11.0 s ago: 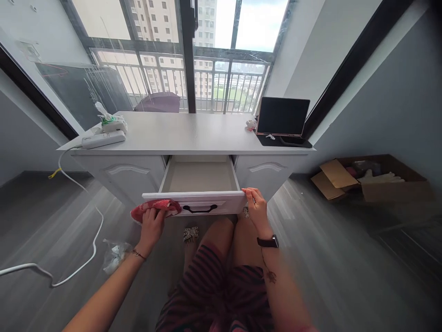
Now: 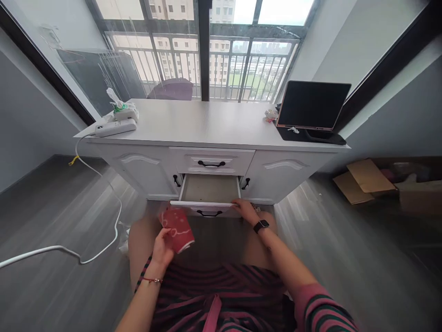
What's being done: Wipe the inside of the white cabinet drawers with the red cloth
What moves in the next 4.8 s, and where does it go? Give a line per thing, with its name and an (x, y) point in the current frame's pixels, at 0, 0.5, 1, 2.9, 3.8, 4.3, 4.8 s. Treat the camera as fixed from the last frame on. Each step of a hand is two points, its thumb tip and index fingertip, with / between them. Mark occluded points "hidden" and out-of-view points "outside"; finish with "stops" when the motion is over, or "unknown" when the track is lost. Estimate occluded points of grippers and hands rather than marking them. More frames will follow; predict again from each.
red patterned cloth: (178, 229) (188, 202) (226, 204) (225, 205) (178, 230) (179, 225) (186, 235)
white middle drawer with black handle: (209, 203) (212, 197) (212, 194) (212, 192) (209, 191) (207, 180) (210, 181)
left hand: (173, 229)/(174, 224) (193, 200)/(188, 199) (231, 203)/(228, 200) (229, 211)/(226, 205) (171, 222)/(177, 218) (172, 219)/(179, 214) (183, 231)/(186, 223)
right hand: (232, 204)/(231, 203) (231, 195)/(230, 197) (236, 192)/(232, 192) (236, 192)/(233, 192) (211, 200)/(210, 201) (211, 184)/(209, 184) (211, 229)/(207, 227)

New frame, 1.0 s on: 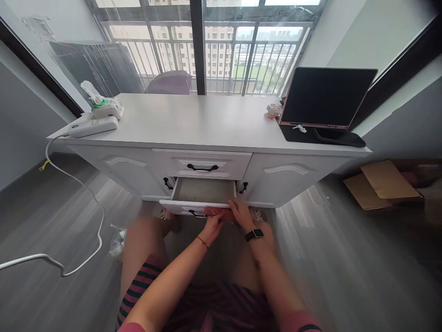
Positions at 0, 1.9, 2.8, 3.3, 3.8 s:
red patterned cloth: (218, 213) (217, 216) (159, 246) (160, 240) (165, 256)
white middle drawer with black handle: (201, 204) (201, 202) (201, 197) (199, 184) (201, 188)
left hand: (224, 212)/(221, 209) (220, 223)/(217, 215) (149, 238)/(161, 229) (150, 235)/(163, 225) (160, 252)/(167, 239)
right hand: (229, 201)/(225, 200) (229, 201)/(226, 200) (204, 206)/(203, 207) (205, 189)/(202, 189) (194, 249)/(193, 243)

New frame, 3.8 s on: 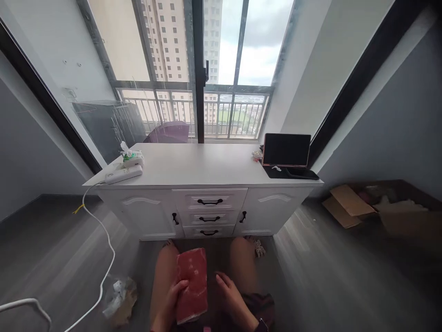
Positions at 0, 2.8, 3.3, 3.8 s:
red patterned cloth: (192, 284) (231, 246) (229, 226) (239, 246)
right hand: (217, 274)/(212, 271) (230, 237)/(227, 242) (229, 219)/(227, 225) (241, 246)/(236, 246)

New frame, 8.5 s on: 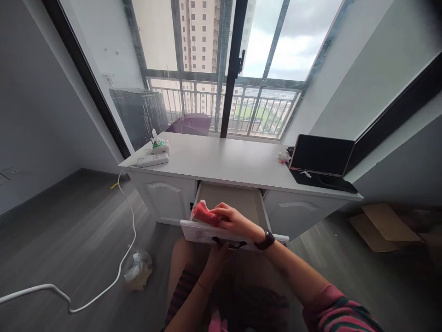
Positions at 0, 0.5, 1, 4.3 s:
red patterned cloth: (206, 215) (200, 228) (253, 232) (258, 245)
white top drawer with black handle: hidden (234, 232) (230, 227) (228, 194)
right hand: (217, 222)/(206, 216) (203, 241)/(194, 234) (251, 247)/(243, 243) (265, 247)/(262, 244)

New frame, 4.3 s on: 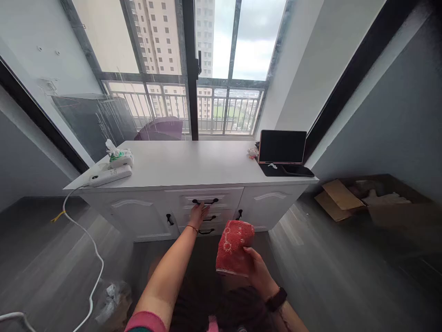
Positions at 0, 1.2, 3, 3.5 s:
red patterned cloth: (234, 248) (163, 285) hidden hidden
white middle drawer with black handle: (208, 218) (208, 218) hidden (206, 229)
left hand: (204, 202)/(201, 204) (164, 284)/(168, 273) unknown
right hand: (241, 248)/(239, 245) (184, 256)/(186, 257) unknown

